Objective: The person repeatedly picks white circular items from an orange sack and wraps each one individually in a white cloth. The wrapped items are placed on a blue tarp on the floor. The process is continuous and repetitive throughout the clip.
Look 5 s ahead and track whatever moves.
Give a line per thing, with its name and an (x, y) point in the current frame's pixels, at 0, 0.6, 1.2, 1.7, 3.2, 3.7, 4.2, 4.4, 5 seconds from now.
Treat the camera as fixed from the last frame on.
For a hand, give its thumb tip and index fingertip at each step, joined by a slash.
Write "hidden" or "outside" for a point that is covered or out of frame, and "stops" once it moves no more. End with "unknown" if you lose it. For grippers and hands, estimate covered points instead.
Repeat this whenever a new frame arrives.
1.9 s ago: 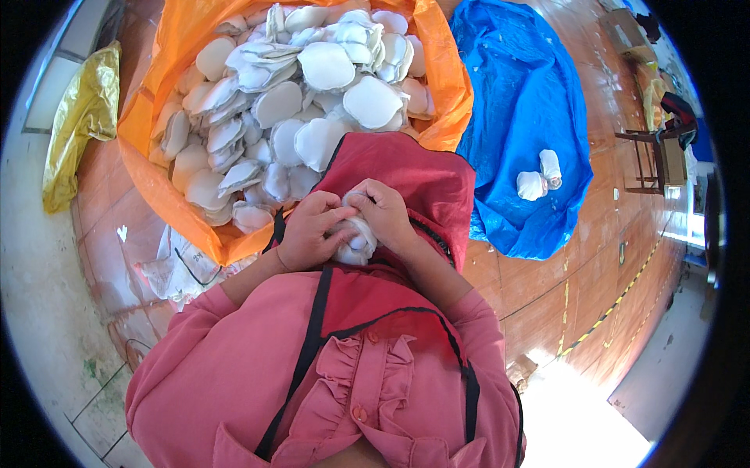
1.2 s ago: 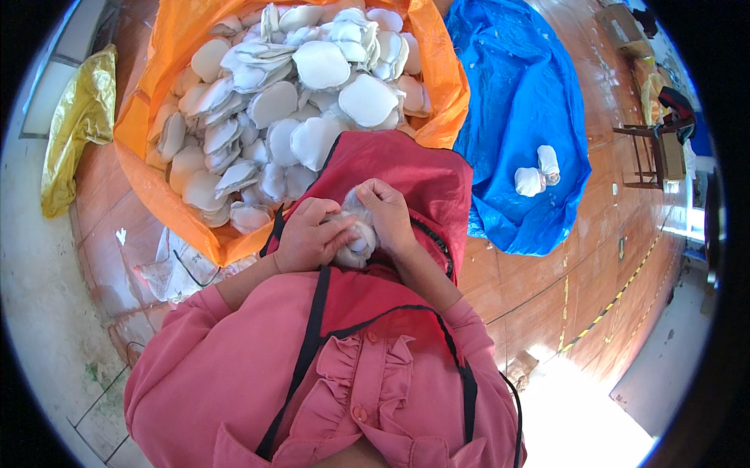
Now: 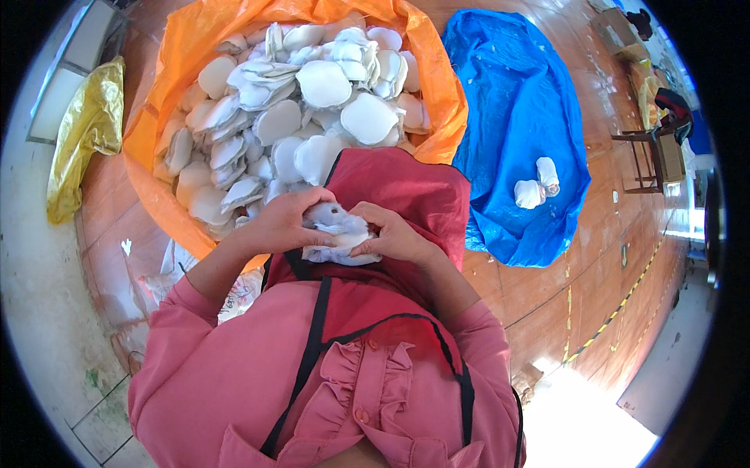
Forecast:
white and grey fabric plush toy shell: (336, 234) (336, 254) (334, 244) (329, 236) (338, 216) (340, 212) (356, 198) (365, 206) (352, 211)
left hand: (333, 237)/(333, 207) (333, 255)/(340, 238) (334, 221)/(334, 212) (326, 198)/(312, 203) (350, 168)/(338, 178) (338, 160)/(333, 171) (348, 155)/(345, 144) (357, 187)/(353, 153) (346, 171)/(337, 168)
right hand: (352, 257)/(344, 223) (355, 256)/(350, 235) (338, 247)/(343, 241) (342, 238)/(352, 235) (350, 219)/(362, 218) (364, 205)/(369, 202) (365, 199)/(369, 175) (380, 195)/(365, 183) (383, 195)/(384, 190)

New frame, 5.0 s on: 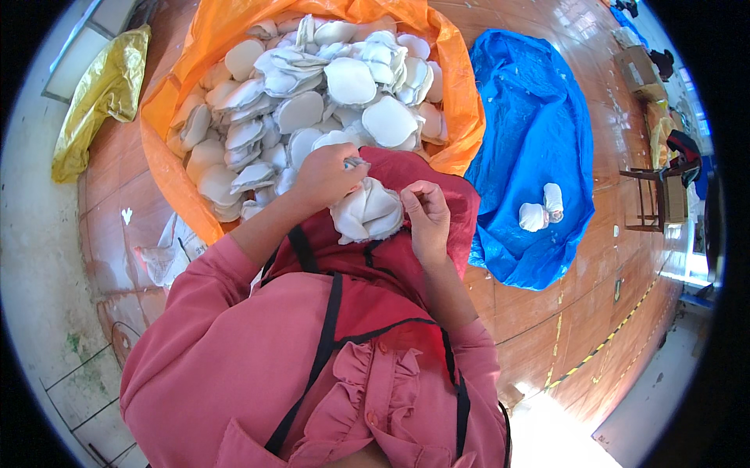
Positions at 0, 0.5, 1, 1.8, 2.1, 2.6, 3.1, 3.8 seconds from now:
white and grey fabric plush toy shell: (366, 208) (350, 212) (359, 217) (360, 240) (360, 240) (350, 240) (343, 238) (340, 239)
left hand: (366, 168)/(356, 164) (370, 164)/(366, 164) (367, 171)/(367, 171) (378, 193)/(373, 189) (374, 187)/(377, 179) (373, 182)/(381, 173) (370, 173)/(374, 167) (361, 175)/(365, 169)
right hand: (399, 197)/(400, 192) (350, 213)/(370, 214) (369, 224)/(384, 232) (379, 246)/(380, 230) (384, 247)/(382, 233) (371, 249)/(373, 232) (365, 238)/(369, 218) (364, 242)/(365, 226)

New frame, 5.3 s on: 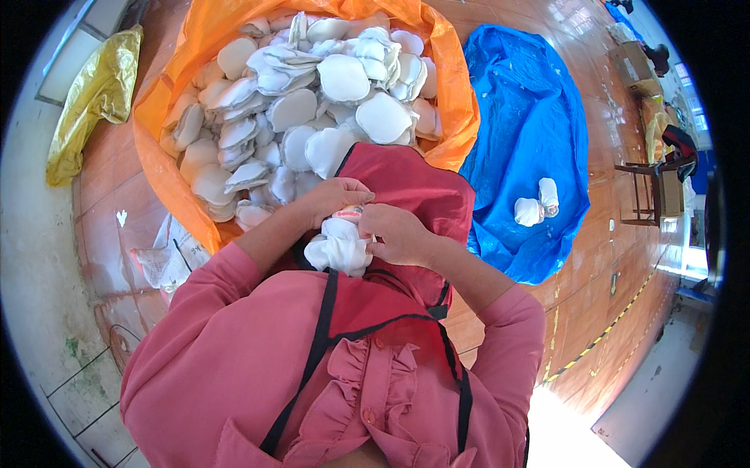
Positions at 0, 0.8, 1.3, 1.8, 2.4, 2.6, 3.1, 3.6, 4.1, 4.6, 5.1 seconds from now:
white and grey fabric plush toy shell: (340, 243) (344, 246) (338, 241) (349, 235) (348, 224) (348, 220) (347, 219) (365, 241) (364, 237) (360, 226) (365, 209)
left hand: (372, 195)/(370, 198) (367, 206)/(374, 206) (350, 184)/(364, 183) (355, 178)/(360, 172) (354, 164)/(353, 155) (351, 159)/(349, 152) (349, 157)/(348, 155) (342, 238)/(379, 203) (354, 220)/(375, 212) (352, 207)/(359, 199) (352, 191)/(355, 182)
right hand: (368, 249)/(367, 237) (376, 250)/(372, 238) (364, 245)/(367, 229) (367, 237)/(374, 223) (370, 228)/(371, 221) (371, 228)/(371, 214) (362, 226)/(367, 209) (383, 241)/(384, 223) (381, 232)/(380, 220) (368, 226)/(380, 214) (370, 225)/(385, 205)

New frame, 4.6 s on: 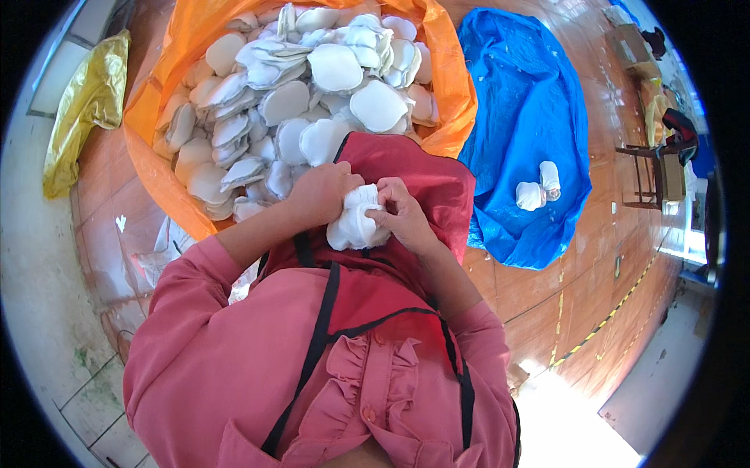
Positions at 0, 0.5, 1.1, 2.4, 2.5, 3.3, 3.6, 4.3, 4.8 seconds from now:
white and grey fabric plush toy shell: (359, 218) (363, 200) (362, 214) (354, 203) (354, 203) (371, 211) (370, 209) (343, 191) (346, 195)
left hand: (349, 199)/(357, 190) (348, 182)/(351, 173) (345, 212)/(357, 188) (351, 184)/(344, 177) (352, 184)/(344, 177) (372, 199)/(361, 190) (372, 194)/(360, 184) (342, 161)/(337, 164) (339, 160)/(338, 166)
right hand: (367, 217)/(378, 204) (369, 217)/(383, 195) (383, 228)/(392, 213) (370, 225)/(383, 214) (371, 225)/(383, 213) (367, 230)/(375, 205) (366, 220)/(373, 198) (364, 209)/(375, 199) (359, 213)/(381, 202)

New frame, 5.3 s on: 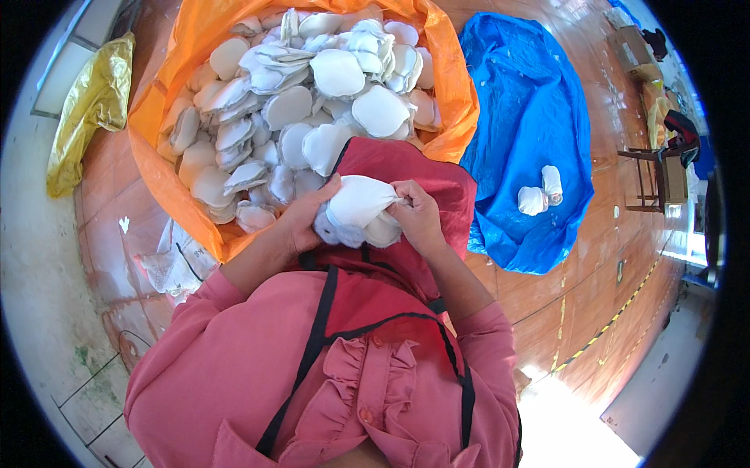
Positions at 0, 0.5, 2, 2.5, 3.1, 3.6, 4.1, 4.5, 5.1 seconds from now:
white and grey fabric plush toy shell: (357, 211) (352, 215) (347, 233) (345, 224) (343, 225) (349, 222) (350, 210) (356, 205) (359, 188)
left hand: (338, 177)/(360, 186) (344, 207)/(331, 163) (347, 224)/(344, 215) (351, 214)/(350, 202) (345, 201)/(349, 200) (347, 208)/(344, 199) (365, 193)/(354, 175) (357, 181)/(350, 176) (375, 215)/(376, 186)
right hand: (384, 207)/(391, 198) (382, 220)/(388, 208) (370, 222)/(381, 213) (367, 208)/(373, 192) (373, 224)/(376, 215) (366, 213)/(376, 202) (375, 196)/(383, 191) (375, 184)/(381, 180) (380, 182)/(384, 180)

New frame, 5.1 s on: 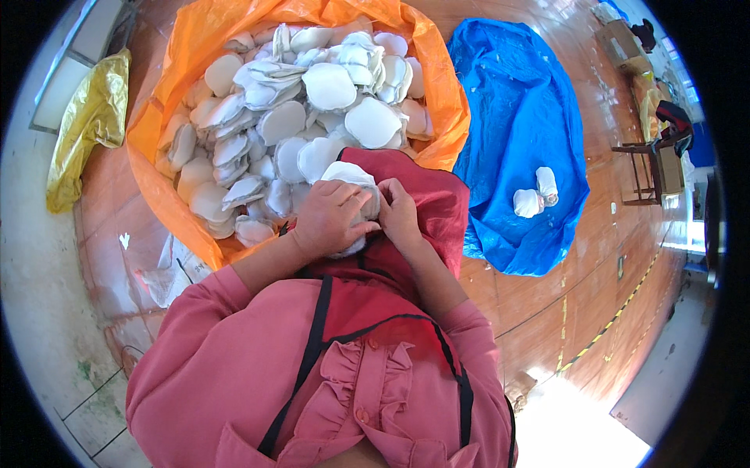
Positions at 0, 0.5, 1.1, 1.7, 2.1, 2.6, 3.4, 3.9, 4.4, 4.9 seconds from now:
white and grey fabric plush toy shell: (354, 199) (354, 193) (353, 187) (352, 203) (393, 206) (383, 226) (378, 227) (373, 225) stops
left hand: (369, 224)/(369, 196) (365, 220)/(364, 209) (358, 199)/(358, 189) (381, 239)/(391, 233) (391, 221)/(396, 200) (374, 216)/(360, 199) (361, 230)/(365, 218) (346, 195)/(347, 187) (364, 205)/(352, 198) (374, 223)/(371, 204)
right hand: (375, 191)/(378, 189) (380, 201)/(385, 204) (369, 198)/(374, 198) (364, 199)/(368, 183) (401, 191)/(405, 183) (392, 210)/(396, 193) (382, 210)/(377, 197) (380, 212)/(385, 193) (371, 211)/(380, 189) (390, 197)/(384, 184)

